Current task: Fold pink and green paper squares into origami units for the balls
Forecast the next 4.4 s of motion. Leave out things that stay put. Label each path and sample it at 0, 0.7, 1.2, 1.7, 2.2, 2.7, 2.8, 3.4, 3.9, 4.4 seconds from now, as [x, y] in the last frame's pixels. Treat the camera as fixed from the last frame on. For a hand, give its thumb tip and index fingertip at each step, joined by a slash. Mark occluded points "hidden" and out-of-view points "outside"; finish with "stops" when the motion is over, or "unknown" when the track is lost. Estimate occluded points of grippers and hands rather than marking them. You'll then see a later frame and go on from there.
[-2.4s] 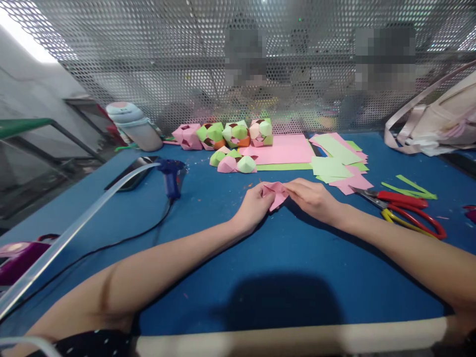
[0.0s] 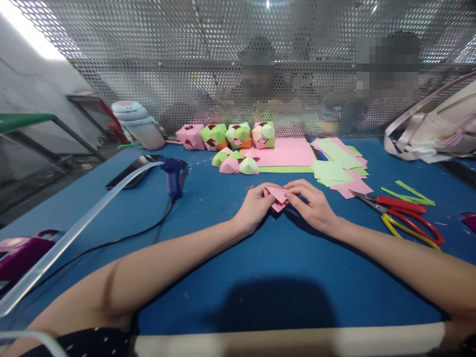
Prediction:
folded pink origami unit: [277, 197] [279, 200] [281, 200] [283, 203] [284, 202] [283, 208] stops

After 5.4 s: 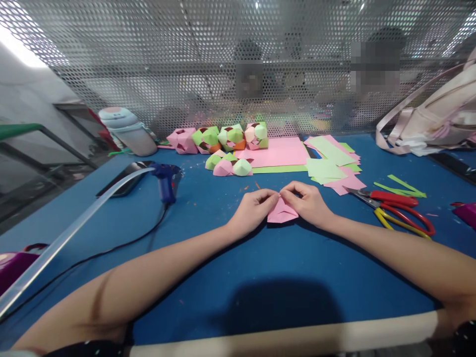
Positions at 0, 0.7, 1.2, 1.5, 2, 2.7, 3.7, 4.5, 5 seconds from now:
folded pink origami unit: [282, 210] [280, 208] [278, 207] [276, 203] [278, 201] [275, 196] [280, 205] [274, 200] [271, 196]
left hand: [279, 196]/[282, 202] [279, 193]/[280, 198] [276, 192]/[276, 198] [273, 192]/[273, 193] [274, 194]/[269, 196] [272, 190]/[273, 192] [280, 197]/[279, 202] [276, 195]/[265, 198] [275, 192]/[275, 194]

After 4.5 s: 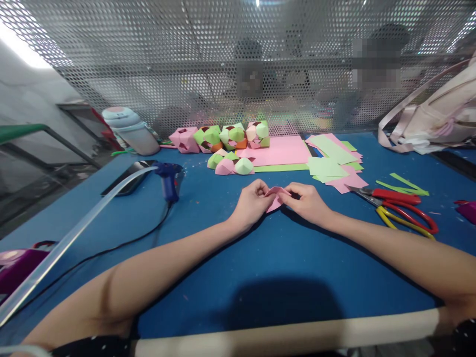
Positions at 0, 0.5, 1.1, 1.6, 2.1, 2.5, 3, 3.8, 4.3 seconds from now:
folded pink origami unit: [276, 198] [273, 194] [274, 196] [278, 201] [276, 200] [273, 193] [243, 170] [235, 173] [235, 173]
pink paper square: hidden hidden hidden hidden hidden hidden hidden [336, 178] [325, 165]
light green paper squares: [327, 170] [327, 170] [327, 170] [327, 170] [327, 170] [327, 170] [325, 169] [322, 162] [319, 164]
left hand: [278, 194]/[267, 196] [276, 190]/[277, 192] [278, 192]/[278, 193] [279, 189]/[283, 189] [278, 191]/[278, 193] [271, 191]/[270, 189] [242, 166]/[244, 158] [266, 192]/[273, 188] [270, 195]/[277, 193]
right hand: [282, 194]/[284, 201] [284, 190]/[281, 198] [283, 191]/[282, 196] [285, 192]/[284, 199] [282, 192]/[282, 196] [284, 190]/[281, 193] [331, 165]/[328, 161] [340, 174]/[340, 177] [335, 157]/[335, 159]

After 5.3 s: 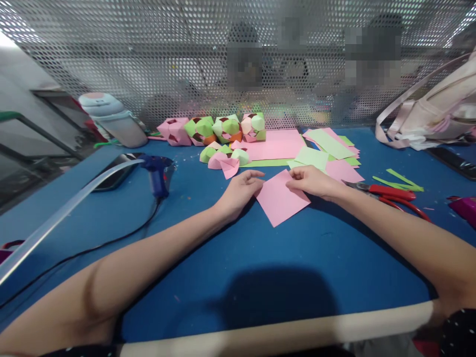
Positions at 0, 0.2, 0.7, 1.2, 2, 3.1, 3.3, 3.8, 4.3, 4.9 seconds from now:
pink paper square: [282, 197] [284, 195] [278, 204] [278, 206] [280, 206] [279, 206] [280, 206] [280, 205] [282, 203] [284, 207]
left hand: [266, 183]/[265, 177] [265, 192]/[270, 181] [262, 200]/[266, 195] [262, 200]/[264, 198] [258, 200]/[262, 200] [258, 197]/[262, 198] [258, 197]/[262, 198] [257, 195]/[260, 196] [290, 228]/[298, 216] [274, 210]/[268, 208]
right hand: [287, 186]/[294, 186] [289, 184]/[287, 184] [288, 203]/[283, 209] [292, 210]/[287, 211] [293, 215]/[289, 217] [293, 217]/[290, 216] [293, 216]/[291, 216] [295, 221]/[291, 218] [294, 228]/[294, 222] [296, 228]/[293, 221]

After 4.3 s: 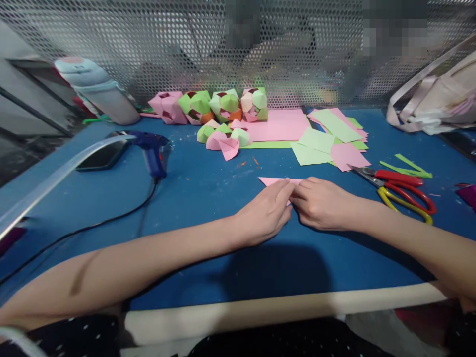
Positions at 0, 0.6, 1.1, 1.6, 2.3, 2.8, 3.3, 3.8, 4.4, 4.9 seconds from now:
pink paper square: [284, 185] [286, 189] [287, 186] [279, 185] [293, 188] [289, 189] [289, 190] [291, 180] [294, 187] [289, 184]
left hand: [293, 210]/[301, 198] [275, 192]/[270, 191] [287, 208]/[280, 210] [289, 214]/[284, 208] [292, 203]/[286, 200] [294, 205]/[283, 192] [273, 191]/[271, 187] [273, 179]/[274, 181] [281, 179]/[280, 174] [271, 174]/[271, 176]
right hand: [296, 210]/[296, 205] [298, 211]/[295, 204] [297, 211]/[296, 204] [285, 193]/[272, 180] [327, 185]/[315, 183] [307, 193]/[300, 186] [319, 183]/[309, 182] [313, 164]/[310, 152] [304, 180]/[307, 143] [304, 181]/[299, 157]

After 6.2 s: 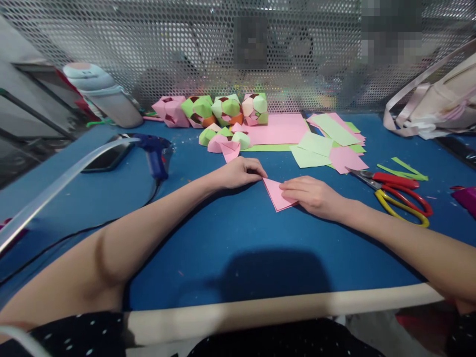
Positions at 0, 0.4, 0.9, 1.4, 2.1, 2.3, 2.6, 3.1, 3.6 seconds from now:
left hand: [264, 178]/[266, 180] [263, 178]/[266, 179] [263, 178]/[266, 180] [262, 178]/[267, 179] [279, 209]/[282, 214] [279, 208]/[281, 215] [277, 210]/[276, 215] [282, 214]/[277, 215] [286, 200]/[281, 199]
right hand: [295, 197]/[282, 197] [292, 200]/[282, 199] [290, 201]/[283, 202] [291, 201]/[284, 202] [290, 204]/[281, 201] [290, 204]/[281, 201] [292, 202]/[282, 200] [311, 195]/[306, 198] [290, 197]/[289, 199]

